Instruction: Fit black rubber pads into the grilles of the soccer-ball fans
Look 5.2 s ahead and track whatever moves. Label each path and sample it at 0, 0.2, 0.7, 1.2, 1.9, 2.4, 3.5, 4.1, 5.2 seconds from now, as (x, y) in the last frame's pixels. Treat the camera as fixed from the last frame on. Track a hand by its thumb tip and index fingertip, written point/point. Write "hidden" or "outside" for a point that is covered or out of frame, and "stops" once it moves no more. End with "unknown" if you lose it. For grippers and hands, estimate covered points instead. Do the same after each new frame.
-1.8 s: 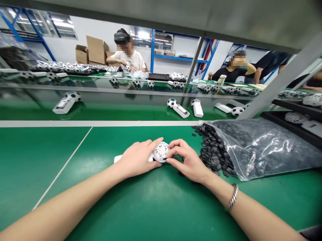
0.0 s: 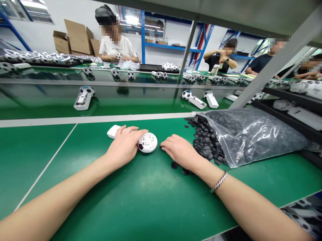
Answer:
white soccer-ball handheld fan: (135, 139) (136, 138) (137, 137) (137, 137) (138, 138) (139, 137) (151, 141) stops
black rubber pad: hidden (164, 142) (153, 149) (151, 150) (149, 151) (148, 151) (143, 154) (143, 154) hidden
black rubber pad: hidden hidden hidden hidden hidden hidden (158, 147) (153, 155) (154, 155)
left hand: (134, 143)/(148, 132) (134, 142)/(150, 133) (153, 159)/(152, 132) (154, 153)/(150, 132) (152, 153)/(151, 136) (152, 154)/(152, 136) (149, 160)/(159, 142) (157, 158)/(160, 140) (156, 157)/(161, 140)
right hand: (163, 148)/(160, 149) (166, 143)/(159, 143) (158, 151)/(155, 150) (154, 151)/(156, 143) (151, 153)/(153, 138) (150, 151)/(150, 137) (162, 147)/(158, 147) (155, 155)/(159, 150) (157, 155)/(160, 153)

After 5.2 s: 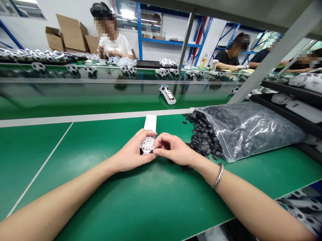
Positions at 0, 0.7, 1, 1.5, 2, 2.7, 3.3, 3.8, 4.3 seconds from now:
white soccer-ball handheld fan: (149, 135) (149, 136) (149, 136) (148, 132) (151, 133) (154, 141) (154, 143) (153, 139) (151, 130)
left hand: (153, 154)/(158, 137) (152, 154)/(157, 135) (153, 154)/(156, 136) (151, 150)/(150, 132) (150, 149)/(150, 132) (145, 154)/(153, 138) (153, 154)/(155, 141) (148, 145)/(148, 132) (134, 127)/(140, 127)
right hand: (154, 152)/(157, 149) (153, 153)/(157, 142) (152, 154)/(157, 141) (169, 133)/(171, 133) (172, 138)/(171, 139) (158, 147)/(154, 149) (152, 151)/(156, 144) (157, 141)/(161, 129) (161, 138)/(161, 127)

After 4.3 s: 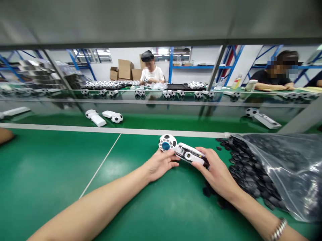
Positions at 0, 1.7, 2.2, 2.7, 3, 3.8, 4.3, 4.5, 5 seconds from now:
white soccer-ball handheld fan: (182, 151) (223, 114) stops
white soccer-ball handheld fan: (113, 116) (113, 116) (143, 115) (148, 103) (144, 124) (96, 134) (105, 134) (112, 135) (107, 136)
white soccer-ball handheld fan: (96, 118) (96, 118) (96, 118) (96, 118) (96, 118) (138, 119) (140, 131) (148, 138) (145, 138)
left hand: (172, 147)/(175, 147) (149, 109)/(147, 102) (140, 120)/(146, 113) (146, 106)/(151, 107) (149, 129)/(149, 126) (126, 140)/(125, 131) (126, 143)/(128, 129) stops

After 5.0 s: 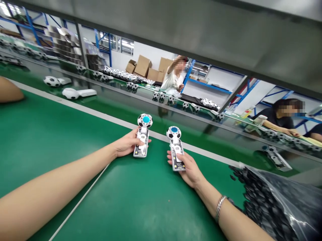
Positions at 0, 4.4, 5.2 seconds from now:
white soccer-ball handheld fan: (143, 136) (195, 130) (195, 130)
white soccer-ball handheld fan: (176, 149) (319, 174) (319, 174)
white soccer-ball handheld fan: (79, 94) (163, 152) (178, 184)
left hand: (145, 144)/(147, 129) (193, 168)/(188, 152) (209, 210)/(210, 165)
right hand: (176, 153)/(172, 150) (211, 184)/(209, 179) (212, 185)/(207, 181)

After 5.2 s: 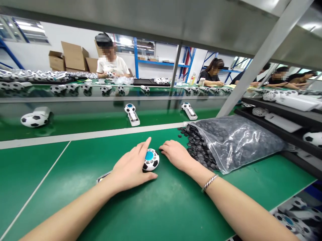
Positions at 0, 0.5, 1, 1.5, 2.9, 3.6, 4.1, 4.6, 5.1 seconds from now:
white soccer-ball handheld fan: (135, 167) (132, 171) (135, 175) (139, 166) (137, 167) (134, 156) stops
black rubber pad: hidden hidden hidden hidden hidden hidden (159, 154) (154, 163) (152, 164)
left hand: (156, 173)/(150, 138) (146, 172)/(145, 149) (148, 173)/(150, 151) (154, 173)/(150, 147) (146, 169)/(149, 152) (136, 160)/(151, 147) (151, 172)/(151, 146) (157, 167)/(151, 150) (155, 165)/(152, 151)
right hand: (162, 152)/(159, 151) (168, 146)/(163, 142) (165, 149)/(159, 148) (154, 168)/(147, 171) (166, 147)/(165, 146) (169, 147)/(165, 144) (161, 156)/(160, 155) (157, 163)/(156, 158) (155, 165)/(150, 148)

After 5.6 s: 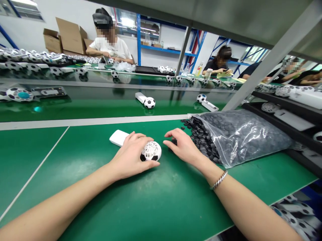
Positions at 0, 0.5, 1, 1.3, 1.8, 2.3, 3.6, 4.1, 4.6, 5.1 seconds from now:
white soccer-ball handheld fan: (138, 145) (143, 144) (147, 143) (148, 143) (148, 144) (148, 143) (149, 144) (151, 146) (156, 146) (157, 145)
black rubber pad: hidden hidden (168, 138) (159, 147) (154, 163) (152, 161) (153, 161) (153, 163) hidden hidden
left hand: (158, 164)/(155, 142) (156, 163)/(158, 142) (154, 163)/(158, 149) (152, 163)/(158, 149) (154, 169)/(159, 149) (155, 165)/(160, 147) (153, 163)/(158, 147) (156, 172)/(158, 151) (155, 169)/(158, 148) (153, 162)/(157, 148)
right hand: (165, 142)/(165, 138) (172, 143)/(171, 145) (171, 140)/(167, 138) (163, 148)/(161, 149) (155, 164)/(156, 163) (154, 162)/(156, 152) (156, 151)/(160, 148) (178, 142)/(177, 142) (178, 141)/(177, 141) (182, 139)/(178, 139)

